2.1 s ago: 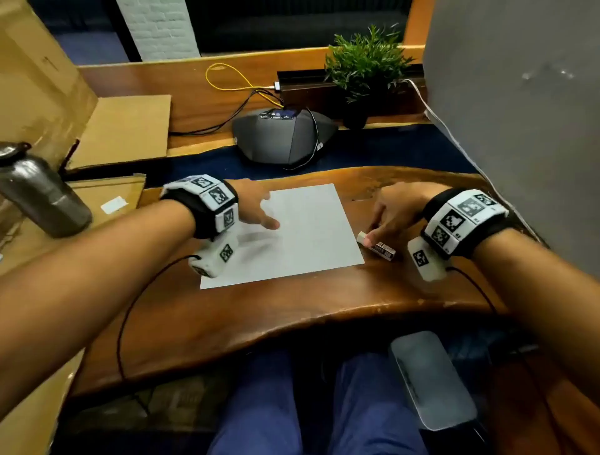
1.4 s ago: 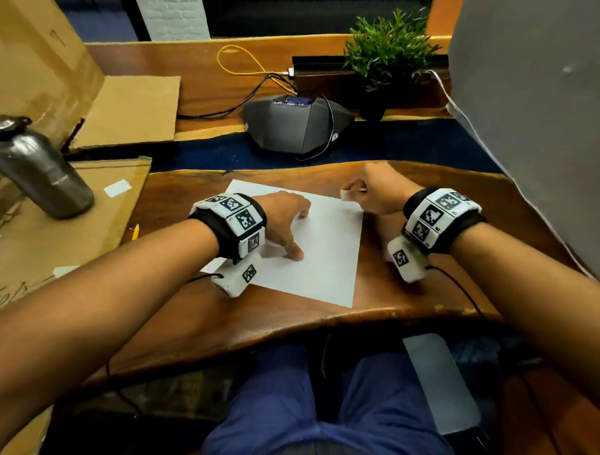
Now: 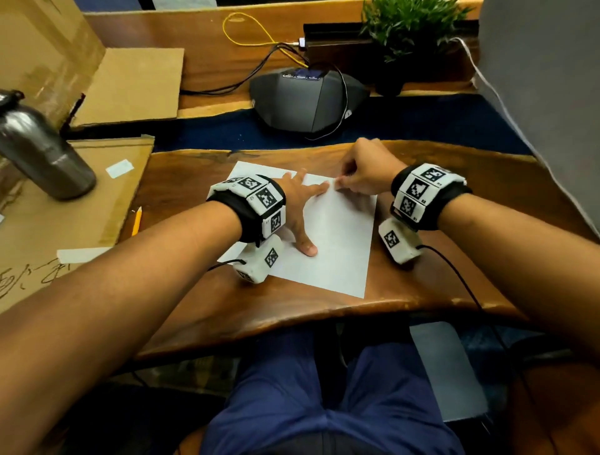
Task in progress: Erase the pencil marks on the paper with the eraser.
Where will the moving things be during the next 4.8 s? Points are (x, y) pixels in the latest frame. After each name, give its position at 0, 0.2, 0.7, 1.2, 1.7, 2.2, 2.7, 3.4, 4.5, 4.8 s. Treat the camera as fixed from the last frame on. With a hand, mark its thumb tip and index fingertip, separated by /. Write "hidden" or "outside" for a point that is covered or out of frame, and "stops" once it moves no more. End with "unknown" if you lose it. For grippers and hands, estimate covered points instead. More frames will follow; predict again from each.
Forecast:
white eraser in printed sleeve: (341, 183) (330, 189) (334, 197) (342, 186) (335, 195) (338, 203) (345, 194) (340, 207) (337, 202) (333, 206)
right hand: (334, 184)/(344, 185) (328, 195)/(338, 195) (330, 201)/(338, 199) (338, 191)/(346, 189) (331, 201)/(340, 198) (332, 211)/(340, 206) (338, 202)/(346, 198) (334, 214)/(341, 209) (329, 210)/(337, 207) (327, 216)/(334, 211)

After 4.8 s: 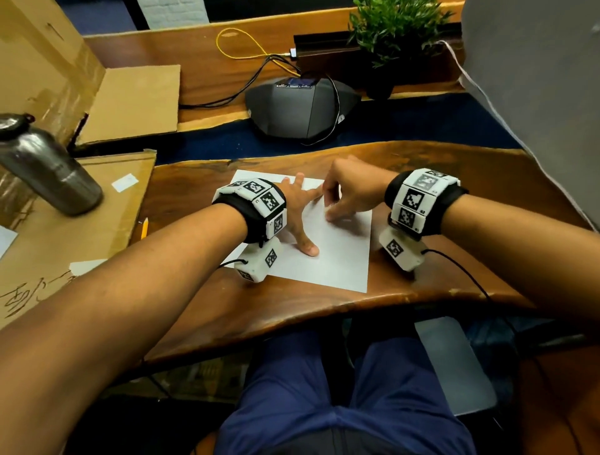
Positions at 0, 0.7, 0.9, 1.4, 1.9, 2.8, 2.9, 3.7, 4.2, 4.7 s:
white eraser in printed sleeve: (332, 207) (328, 212) (330, 200) (332, 192) (330, 216) (340, 211) (347, 198) (338, 226) (337, 219) (339, 218)
right hand: (326, 217)/(332, 212) (325, 220)/(331, 215) (323, 212)/(329, 206) (324, 204)/(332, 199) (327, 223)/(332, 217) (335, 220)/(342, 214) (339, 207)/(346, 202) (331, 234)/(338, 228) (329, 231)/(335, 224) (333, 229)/(339, 224)

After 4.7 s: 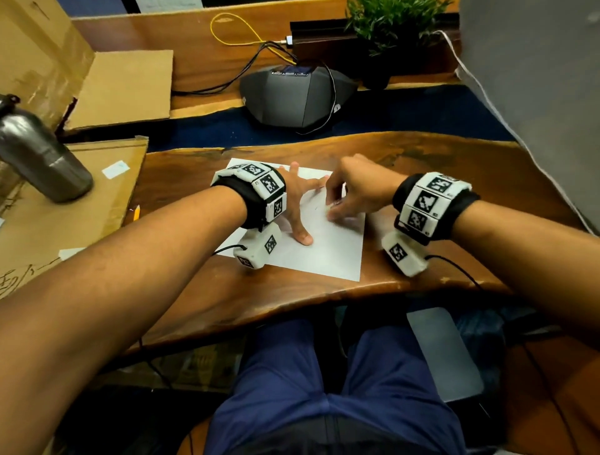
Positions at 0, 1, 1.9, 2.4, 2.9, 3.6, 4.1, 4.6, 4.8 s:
white eraser in printed sleeve: (333, 206) (329, 202) (328, 197) (315, 219) (317, 214) (335, 191) (320, 226) (318, 210) (313, 233)
left hand: (308, 245)/(324, 177) (309, 246)/(322, 177) (309, 246)/(321, 181) (311, 246)/(317, 195) (312, 246)/(316, 196) (309, 241)/(317, 182) (299, 257)/(317, 185) (295, 262)/(321, 187) (295, 263)/(320, 185)
right hand: (327, 218)/(333, 213) (321, 213)/(326, 206) (319, 208)/(326, 200) (312, 226)/(318, 219) (309, 225)/(316, 217) (330, 195)/(327, 190) (314, 229)/(316, 226) (310, 221)/(316, 218) (308, 241)/(312, 237)

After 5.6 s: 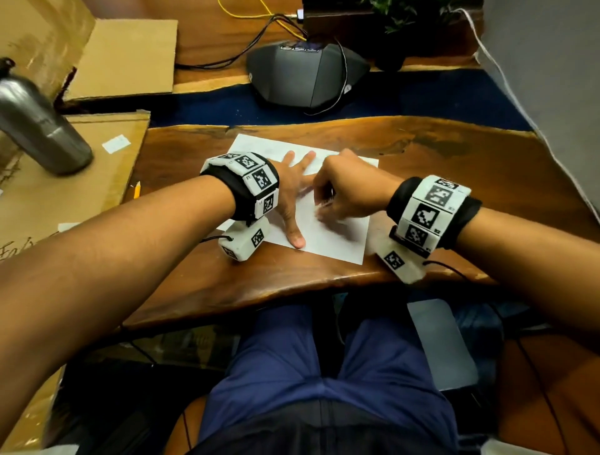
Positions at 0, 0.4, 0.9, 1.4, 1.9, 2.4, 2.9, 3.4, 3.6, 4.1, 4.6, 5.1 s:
white eraser in printed sleeve: (323, 206) (320, 223) (326, 213) (336, 197) (333, 209) (349, 181) (350, 181) (350, 182) (348, 185) (343, 216) (361, 171) (372, 176)
left hand: (298, 247)/(327, 171) (298, 245)/(327, 167) (300, 248)/(332, 175) (301, 250)/(336, 177) (301, 250)/(338, 173) (307, 230)/(318, 172) (306, 251)/(328, 207) (318, 251)/(337, 204) (319, 247)/(333, 198) (312, 225)/(327, 190) (310, 229)/(330, 192) (319, 226)/(297, 181)
right hand: (317, 216)/(323, 211) (315, 233)/(319, 226) (319, 221)/(325, 217) (325, 208)/(333, 203) (327, 221)/(333, 215) (340, 191)/(347, 188) (342, 194)/(348, 188) (342, 194)/(346, 188) (340, 196)/(346, 186) (334, 224)/(334, 219) (347, 178)/(353, 175) (363, 185)/(367, 179)

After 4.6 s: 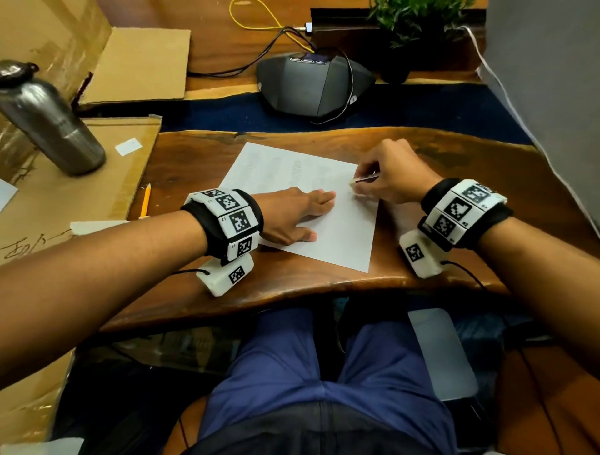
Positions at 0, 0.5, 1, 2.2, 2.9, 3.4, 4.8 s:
white sheet of paper: (302, 205) (302, 205) (302, 205) (320, 218) stops
white eraser in printed sleeve: (365, 179) (375, 184) (387, 174) (381, 171) (378, 164) (393, 165) (369, 173)
left hand: (314, 234)/(334, 198) (323, 231)/(303, 187) (332, 221)/(325, 173) (314, 257)/(312, 197) (313, 259)/(304, 206) (313, 258)/(303, 205) (332, 230)/(356, 184)
right hand: (351, 186)/(357, 183) (367, 192)/(370, 187) (376, 182)/(379, 177) (379, 154)/(367, 165) (383, 158)/(372, 155) (399, 163)/(388, 157) (361, 179)/(361, 172)

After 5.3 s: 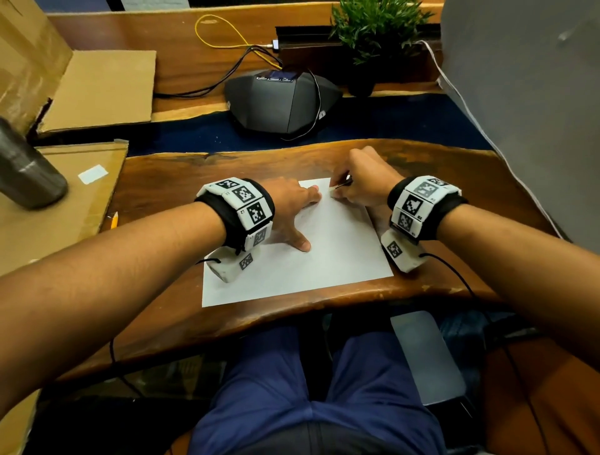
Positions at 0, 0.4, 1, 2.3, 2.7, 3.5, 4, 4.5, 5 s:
white eraser in printed sleeve: (339, 187) (337, 197) (341, 193) (326, 236) (309, 260) (318, 239) (326, 223) (311, 232) (302, 244)
left hand: (309, 251)/(314, 196) (306, 249)/(314, 195) (309, 246)/(297, 193) (297, 283)/(317, 218) (297, 282)/(317, 223) (299, 282)/(316, 220) (298, 283)/(315, 216) (283, 280)/(307, 206) (283, 281)/(308, 214)
right hand: (334, 191)/(332, 183) (331, 203)/(330, 195) (332, 180)/(331, 189) (319, 238)/(323, 235) (304, 261)/(305, 255) (314, 242)/(316, 239) (316, 234)/(319, 226) (304, 240)/(303, 231) (295, 254)/(298, 249)

